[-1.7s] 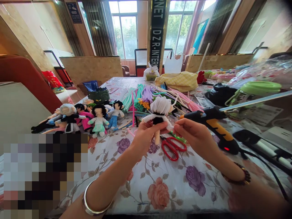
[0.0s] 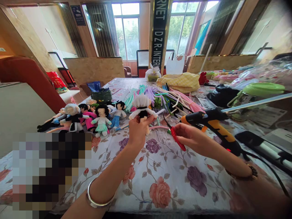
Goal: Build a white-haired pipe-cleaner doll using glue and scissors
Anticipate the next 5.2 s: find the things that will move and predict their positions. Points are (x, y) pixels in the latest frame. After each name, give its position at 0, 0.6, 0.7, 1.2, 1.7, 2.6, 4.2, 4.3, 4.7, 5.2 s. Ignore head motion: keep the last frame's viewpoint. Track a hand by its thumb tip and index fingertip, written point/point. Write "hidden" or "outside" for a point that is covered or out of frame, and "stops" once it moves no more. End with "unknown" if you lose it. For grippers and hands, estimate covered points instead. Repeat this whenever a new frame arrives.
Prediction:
white-haired pipe-cleaner doll: (143, 113) (147, 113) (147, 113) (150, 114) (151, 114) (151, 114) (147, 116) stops
red-handled scissors: (175, 134) (179, 134) (179, 134) (178, 135) (177, 139) (173, 140) (168, 139) (169, 139) (171, 140) (171, 140)
left hand: (158, 116)/(150, 112) (161, 118)/(155, 114) (161, 118)/(156, 114) (163, 120)/(158, 115) (162, 121)/(159, 117) (160, 124)/(156, 118) (155, 126)/(151, 120) (155, 125)/(152, 119) (159, 125)/(154, 120) (158, 123)/(154, 117)
right hand: (173, 137)/(172, 136) (174, 134)/(180, 134) (173, 134)/(180, 134) (173, 135)/(180, 136) (167, 139)/(180, 142) (165, 143)/(175, 153) (168, 147)/(174, 152) (167, 146)/(171, 151) (165, 141)/(171, 149) (166, 139)/(173, 147)

